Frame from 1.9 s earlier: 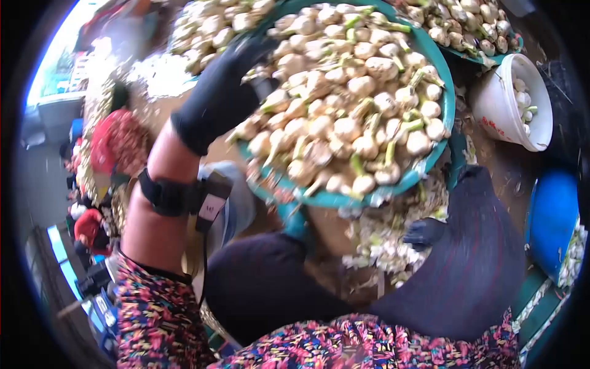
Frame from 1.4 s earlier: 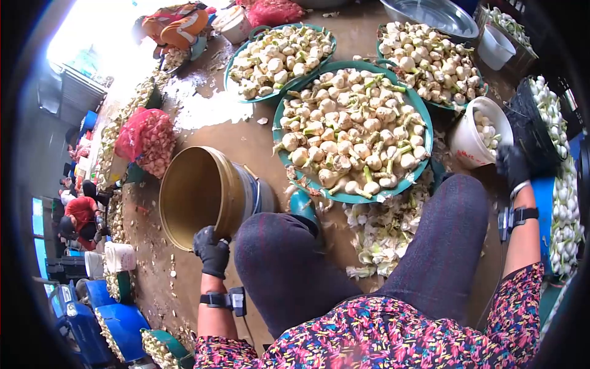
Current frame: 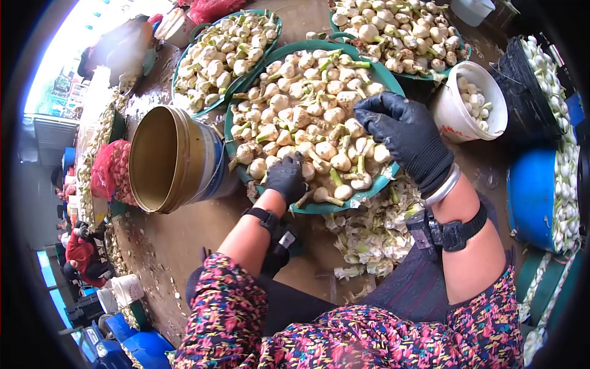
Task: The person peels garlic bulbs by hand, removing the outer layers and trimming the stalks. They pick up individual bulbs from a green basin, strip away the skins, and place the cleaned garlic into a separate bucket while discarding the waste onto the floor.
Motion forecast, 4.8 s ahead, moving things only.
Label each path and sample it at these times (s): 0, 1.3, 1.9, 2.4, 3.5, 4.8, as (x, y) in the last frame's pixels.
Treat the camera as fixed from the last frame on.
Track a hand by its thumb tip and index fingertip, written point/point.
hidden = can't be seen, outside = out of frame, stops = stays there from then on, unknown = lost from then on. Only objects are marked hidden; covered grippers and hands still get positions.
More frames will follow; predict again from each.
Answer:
garlic bulb with stalk: hidden (297, 310) (315, 287) (324, 277) (276, 228) hidden
left hand: (298, 180)/(296, 156) (267, 300)/(277, 274) (281, 294)/(288, 282) (300, 276)/(302, 271) (245, 229)/(261, 215) (298, 218)/(297, 209)
right hand: (362, 115)/(360, 114) (297, 330)/(284, 297) (322, 301)/(314, 257) (342, 257)/(311, 274) (317, 309)/(303, 298) (318, 246)/(324, 185)

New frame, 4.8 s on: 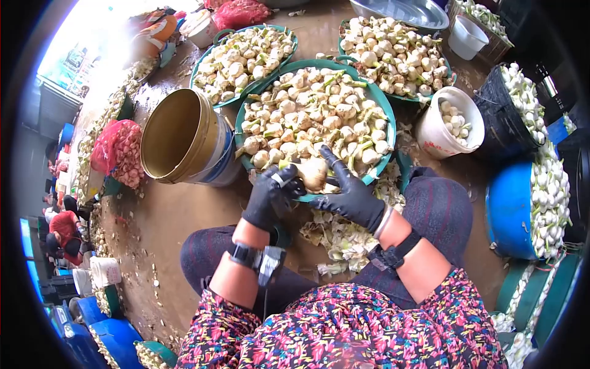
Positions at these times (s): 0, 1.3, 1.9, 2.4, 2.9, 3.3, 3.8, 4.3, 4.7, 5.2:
garlic bulb with stalk: (313, 173) (329, 220) (296, 201) (181, 127) hidden hidden hidden hidden hidden hidden
garlic bulb with stalk: hidden hidden hidden hidden hidden hidden (326, 179) (328, 199) (321, 200) (311, 245)
left hand: (299, 184)/(299, 177) (310, 209)/(313, 198) (276, 187)/(284, 181) (190, 153)/(203, 143) (339, 228)/(342, 208) (302, 196)/(297, 183) (296, 191)/(304, 178) (307, 208)/(311, 195) (303, 203)/(306, 185) (316, 221)/(318, 199)
right hand: (315, 199)/(323, 155) (336, 202)/(313, 211) (330, 203)/(325, 194) (337, 228)/(332, 214) (326, 237)/(317, 222) (341, 196)/(345, 180) (328, 193)/(326, 161) (332, 205)/(330, 181) (320, 209)/(322, 181) (313, 212)/(300, 227)

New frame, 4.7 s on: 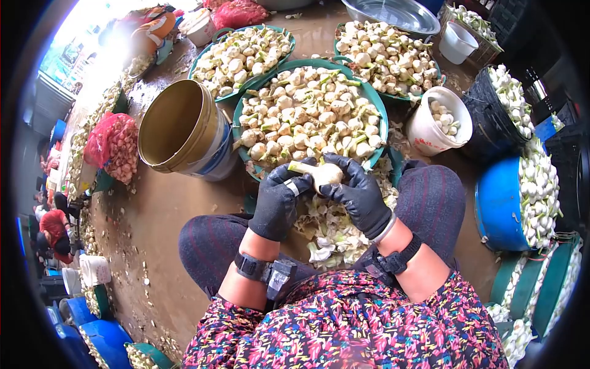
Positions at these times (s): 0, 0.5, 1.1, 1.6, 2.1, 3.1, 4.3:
garlic bulb with stalk: (326, 176) (319, 217) (332, 177) (319, 187) (288, 163) (297, 169) (181, 99)
left hand: (308, 180)/(310, 164) (322, 197)/(324, 174) (313, 184)/(312, 169) (304, 191)/(306, 167) (265, 159)/(274, 156) (273, 160)/(285, 155) (238, 145)/(241, 133)
right hand: (325, 186)/(325, 160) (320, 187)/(305, 203) (325, 197)/(329, 163) (327, 183)/(315, 175) (330, 225)/(322, 215) (335, 216)/(333, 214) (351, 177)/(349, 178)

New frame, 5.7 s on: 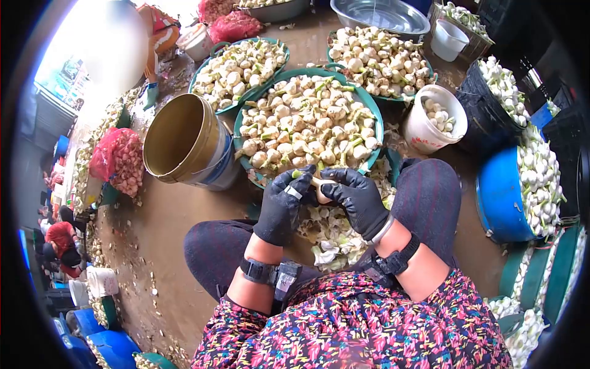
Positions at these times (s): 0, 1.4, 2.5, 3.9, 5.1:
garlic bulb with stalk: (324, 189) (300, 176) hidden hidden hidden
garlic bulb with stalk: hidden hidden (329, 180) (323, 155) (331, 152)
left hand: (309, 176)/(313, 170) (293, 181)/(293, 168) (330, 173)/(326, 175) (307, 156)/(311, 145) (306, 163)/(312, 150)
right hand: (328, 183)/(324, 175) (322, 238)/(313, 223) (372, 128)/(366, 128) (323, 155)/(317, 143) (339, 130)/(325, 139)

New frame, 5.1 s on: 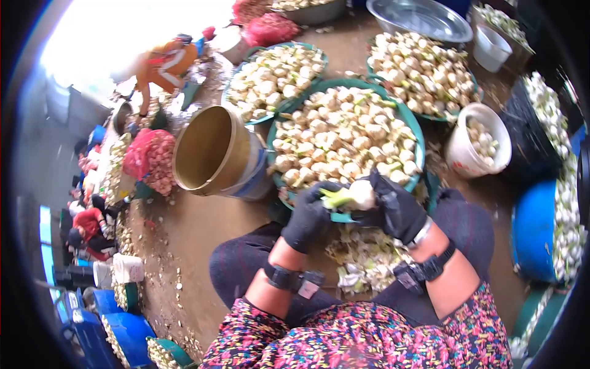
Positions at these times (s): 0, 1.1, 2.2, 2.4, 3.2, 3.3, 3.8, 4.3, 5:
garlic bulb with stalk: (360, 195) (349, 187) (343, 196) (340, 192) (336, 185) (342, 187) (324, 178) (208, 142) hidden
left hand: (334, 202)/(341, 189) (341, 206)/(331, 180) (328, 207)/(333, 194) (328, 202)/(330, 189) (318, 195)/(319, 179) (326, 198)/(329, 182) (299, 187)/(303, 170) (317, 188)/(320, 184) (336, 189)/(339, 187)
right hand: (371, 174)/(355, 180) (354, 193)/(352, 175) (348, 202)/(348, 190) (350, 199)/(350, 195) (343, 197)/(341, 170) (344, 194)/(344, 173) (355, 206)/(355, 205) (359, 258)/(348, 256) (352, 211)/(356, 179)

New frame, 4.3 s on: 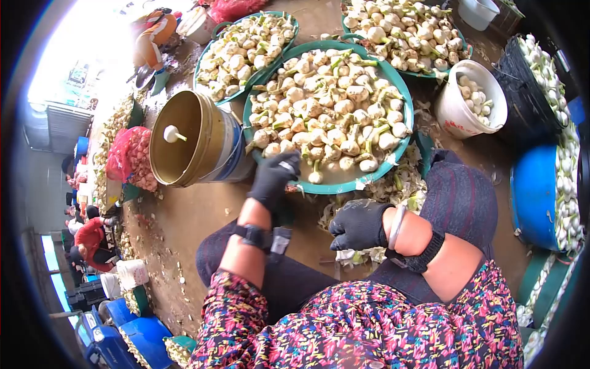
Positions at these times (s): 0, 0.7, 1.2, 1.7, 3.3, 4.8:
garlic bulb with stalk: hidden (329, 160) (334, 168) (332, 167) (352, 150) (333, 167)
left hand: (296, 163)/(300, 158) (317, 163)/(320, 160) (309, 173)/(311, 160) (315, 174)/(317, 161) (307, 165)/(319, 155) (310, 171)/(313, 163)
right hand: (350, 239)/(338, 237) (336, 188)/(337, 150) (331, 184)/(327, 153) (330, 179)/(328, 151) (348, 160)/(343, 137) (333, 183)/(331, 150)

